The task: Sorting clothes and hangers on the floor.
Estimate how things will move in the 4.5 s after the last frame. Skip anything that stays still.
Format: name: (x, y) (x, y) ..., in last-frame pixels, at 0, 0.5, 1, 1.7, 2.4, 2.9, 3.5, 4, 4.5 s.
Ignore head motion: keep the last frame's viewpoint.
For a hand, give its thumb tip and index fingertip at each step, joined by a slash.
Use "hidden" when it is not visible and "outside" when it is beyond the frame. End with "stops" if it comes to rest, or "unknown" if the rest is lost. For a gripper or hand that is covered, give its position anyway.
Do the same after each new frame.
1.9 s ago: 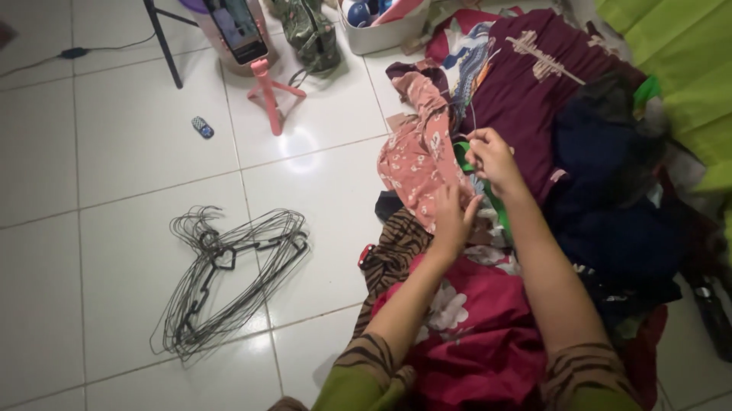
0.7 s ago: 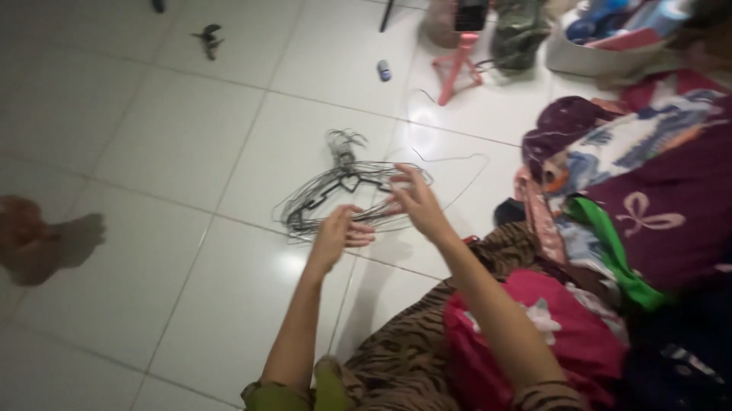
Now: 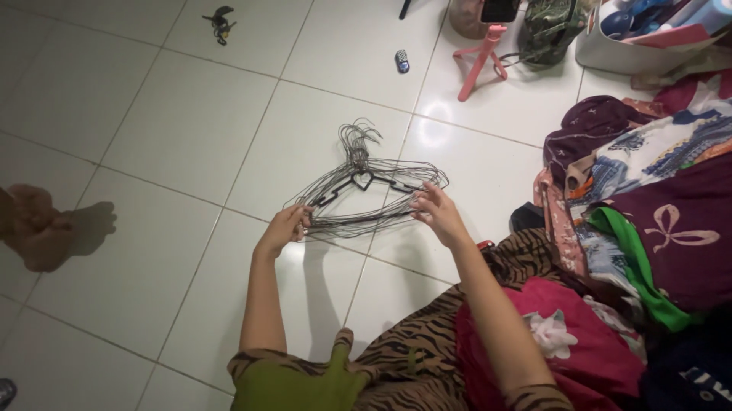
bundle of wire hangers: (366, 199) (365, 193) (361, 193) (362, 199) (448, 150) (611, 190) outside outside outside
left hand: (302, 208)/(314, 211) (342, 162)/(312, 150) (366, 152)/(328, 127) (360, 152)/(340, 141) (467, 125)/(463, 91) outside outside outside outside
right hand: (422, 197)/(426, 181) (411, 201)/(412, 187) (426, 212)/(423, 197) (436, 212)/(432, 199) (511, 186)/(508, 170) outside outside outside outside

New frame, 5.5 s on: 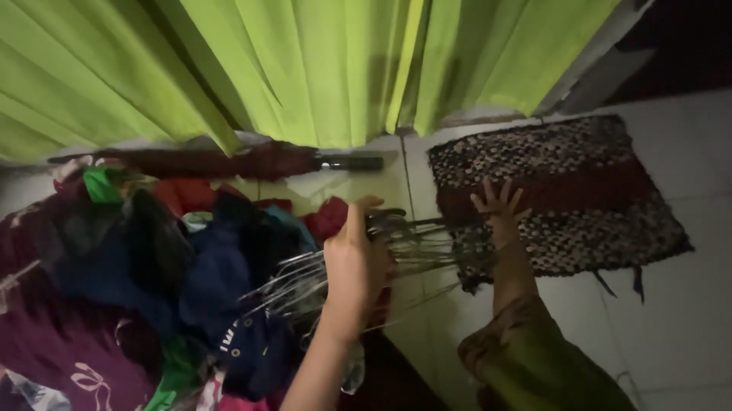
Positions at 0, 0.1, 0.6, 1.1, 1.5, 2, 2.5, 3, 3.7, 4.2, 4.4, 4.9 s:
bundle of wire hangers: (366, 260) (365, 260) (379, 272) (370, 305) (395, 306) (505, 216) (494, 226) (468, 239) stops
red garment with flower print: (329, 223) (329, 223) (329, 223) (329, 223) (329, 223) (329, 223) (329, 223) (335, 279) (210, 306) (291, 277) (330, 296) (337, 295)
woven doormat with red stripe: (555, 196) (552, 196) (510, 222) stops
thin wire hanger: hidden hidden hidden hidden hidden (367, 290) (367, 290) (338, 297) (177, 341) (249, 381) (325, 315) (335, 395)
left hand: (369, 235)/(375, 201) (366, 235)/(370, 202) (373, 199)/(364, 175) (403, 214)/(392, 196) (404, 214)/(402, 212) (347, 273)/(339, 242) (326, 346)/(323, 327) (324, 340)/(317, 316) (301, 352)/(294, 353) (340, 314)/(325, 315) (378, 355)/(360, 358) (375, 359)/(344, 327)
right hand: (464, 212)/(480, 180) (462, 199)/(478, 168) (471, 234)/(453, 231) (425, 289)/(426, 222) (433, 263)/(429, 237) (518, 220)/(531, 232) (495, 231)/(532, 232) (377, 263)/(368, 263) (229, 276)/(228, 275) (331, 216)/(323, 221) (353, 204)/(354, 205) (409, 199)/(402, 220)

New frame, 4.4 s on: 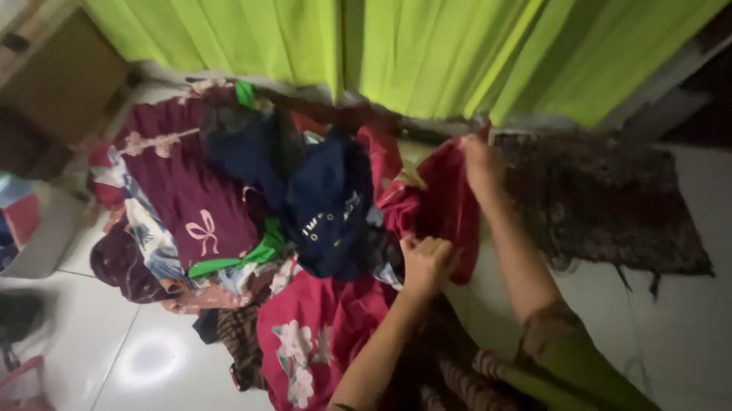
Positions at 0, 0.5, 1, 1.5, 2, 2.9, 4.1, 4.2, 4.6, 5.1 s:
thin wire hanger: (471, 171) (521, 172) (555, 188) (530, 245) (431, 221) (505, 221) (494, 203) (475, 190) (472, 179) (559, 197)
left hand: (461, 260)/(446, 257) (458, 262)/(436, 232) (463, 249)/(467, 241) (456, 269)/(471, 285) (408, 212)/(417, 229) (483, 203)/(483, 201) (463, 250)/(456, 242) (443, 233)/(426, 219) (452, 232)/(448, 219) (467, 244)/(465, 240)
right hand: (466, 138)/(465, 142) (532, 133)/(514, 155) (553, 184)/(532, 186) (526, 233)/(517, 230) (494, 281)/(484, 276) (581, 269)/(593, 263) (489, 163)/(480, 160) (484, 149)/(471, 150) (477, 128)/(468, 129) (609, 153)/(588, 164)

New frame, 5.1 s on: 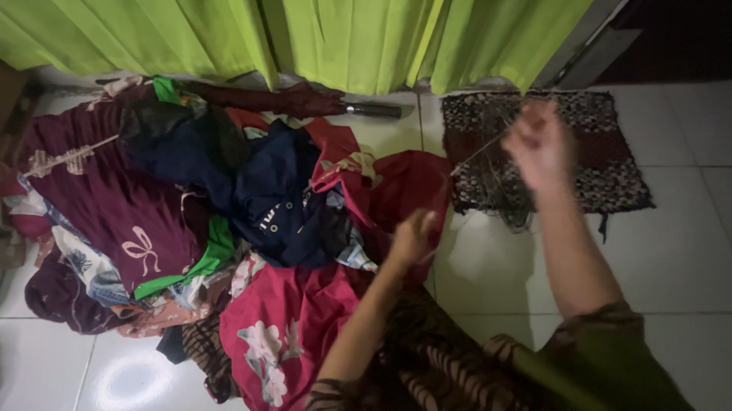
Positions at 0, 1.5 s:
thin wire hanger: (498, 139) (513, 200)
left hand: (433, 216)/(431, 213) (331, 200)/(319, 177)
right hand: (549, 105)/(532, 118) (531, 213)/(534, 217)

